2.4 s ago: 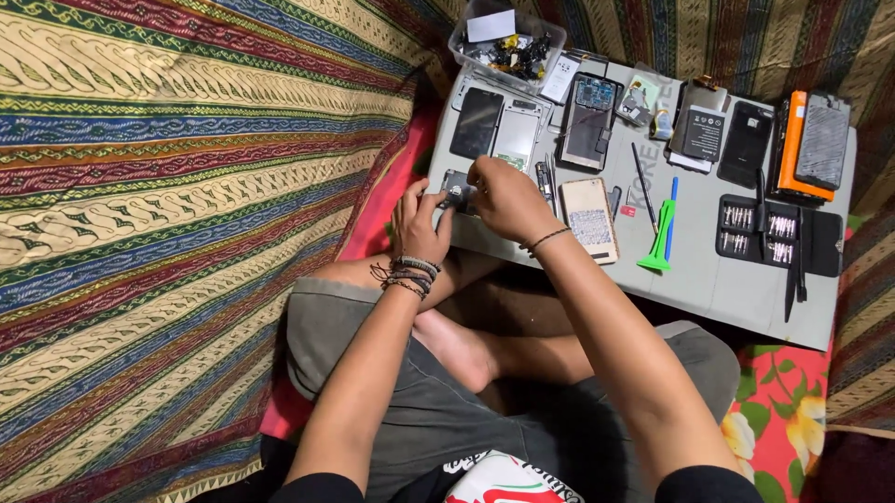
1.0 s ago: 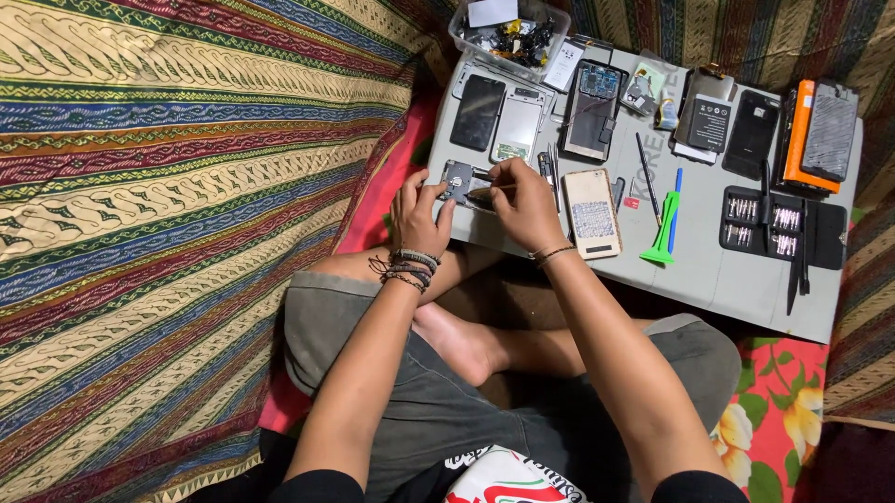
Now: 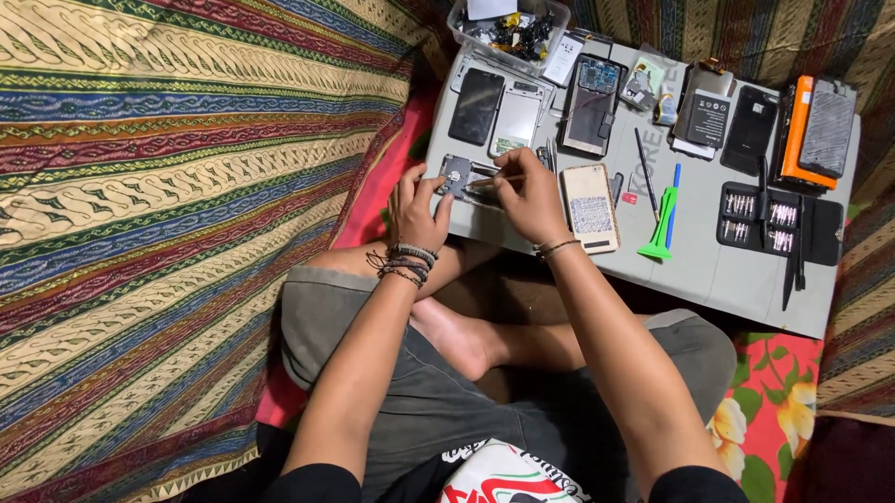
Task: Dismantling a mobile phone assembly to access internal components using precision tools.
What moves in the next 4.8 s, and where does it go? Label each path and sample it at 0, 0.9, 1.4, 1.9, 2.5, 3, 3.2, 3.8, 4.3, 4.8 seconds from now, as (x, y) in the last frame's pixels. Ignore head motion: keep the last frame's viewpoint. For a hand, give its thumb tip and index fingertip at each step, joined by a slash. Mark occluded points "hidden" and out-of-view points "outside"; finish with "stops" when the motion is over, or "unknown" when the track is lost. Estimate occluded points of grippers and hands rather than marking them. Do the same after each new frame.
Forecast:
metal precision screwdriver: (496, 180) (524, 185) (529, 184) (539, 175) (536, 180) (495, 193) (466, 183) (456, 189) hidden hidden
left hand: (453, 195)/(444, 179) (487, 182)/(483, 179) (488, 179)/(481, 180) (493, 186)/(487, 182) (454, 176)/(451, 165) (441, 197)/(431, 176) (442, 197)/(435, 182) (443, 194)/(436, 185) (439, 193)/(435, 188) (438, 193)/(430, 190)
right hand: (499, 182)/(498, 165) (528, 186)/(534, 171) (532, 185)/(537, 173) (544, 185)/(531, 181) (541, 189)/(535, 182) (494, 195)/(488, 187) (475, 192)/(471, 182) (471, 196)/(466, 189) (453, 178)/(458, 176) (444, 171)/(440, 165)

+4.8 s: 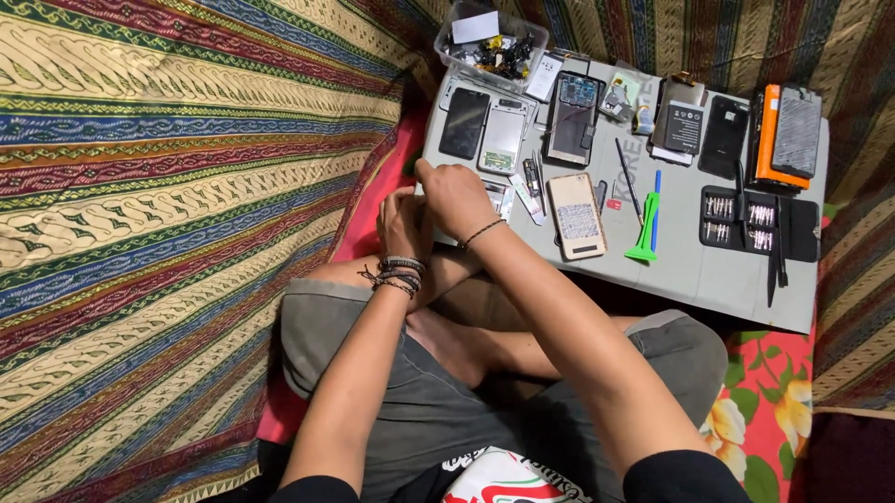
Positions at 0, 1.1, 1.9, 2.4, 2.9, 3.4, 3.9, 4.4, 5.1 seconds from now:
metal precision screwdriver: hidden hidden (427, 195) (426, 196) (427, 194) (431, 194) (447, 195) (465, 199) (504, 202)
right hand: (435, 184)/(430, 178) (433, 186)/(427, 181) (435, 197)/(431, 182) (434, 205)/(432, 183) (435, 200)/(432, 183) (444, 198)/(438, 184) (467, 198)/(461, 192) (472, 204)/(467, 197) (514, 210)/(511, 204)

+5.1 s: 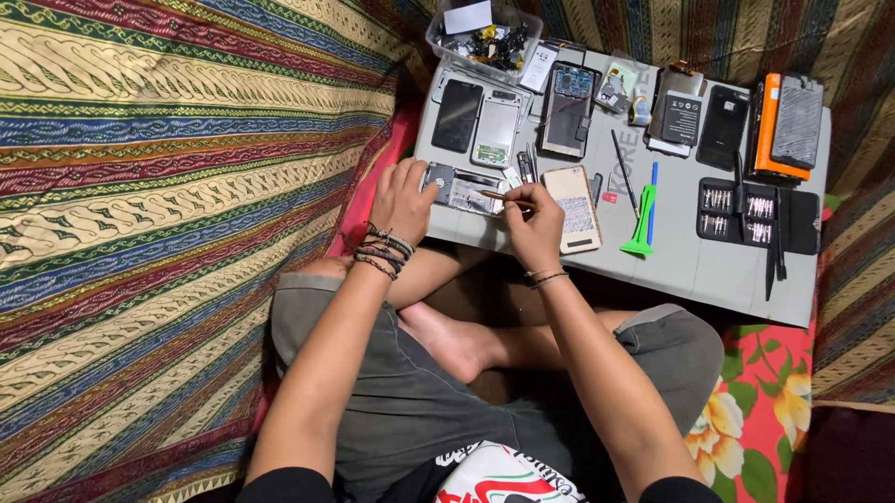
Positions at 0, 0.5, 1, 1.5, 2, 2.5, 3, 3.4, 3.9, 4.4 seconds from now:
metal precision screwdriver: (501, 197) (508, 197) (499, 185) (508, 183) (530, 171) (531, 172) (521, 179) (464, 194) (440, 186) (426, 177)
left hand: (432, 187)/(429, 188) (431, 187)/(429, 188) (430, 187)/(427, 188) (429, 193)/(429, 185) (462, 190)/(455, 186) (471, 195)/(465, 191) (428, 198)/(428, 188) (425, 213)/(418, 193) (425, 213)/(423, 191) (417, 218)/(417, 202)
right hand: (511, 205)/(508, 198) (517, 203)/(514, 199) (503, 199)/(490, 193) (510, 201)/(499, 192) (520, 198)/(519, 177) (519, 200)/(520, 180) (518, 197)/(513, 185) (475, 204)/(467, 199) (451, 188)/(446, 184) (437, 165)/(447, 172)

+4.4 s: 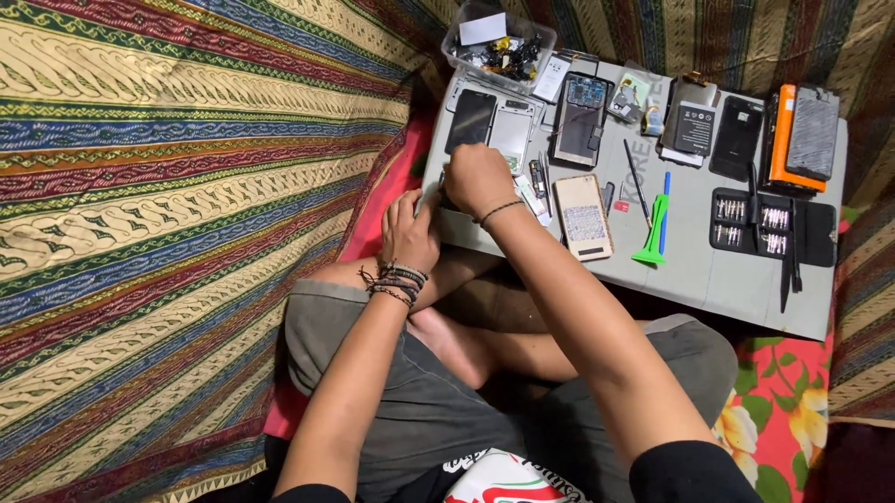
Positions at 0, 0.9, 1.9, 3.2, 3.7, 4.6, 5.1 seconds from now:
right hand: (453, 170)/(463, 177) (444, 162)/(440, 155) (444, 166)/(441, 159) (442, 173)/(444, 168) (453, 171)/(441, 168) (450, 176)/(454, 166) (452, 176)/(457, 168)

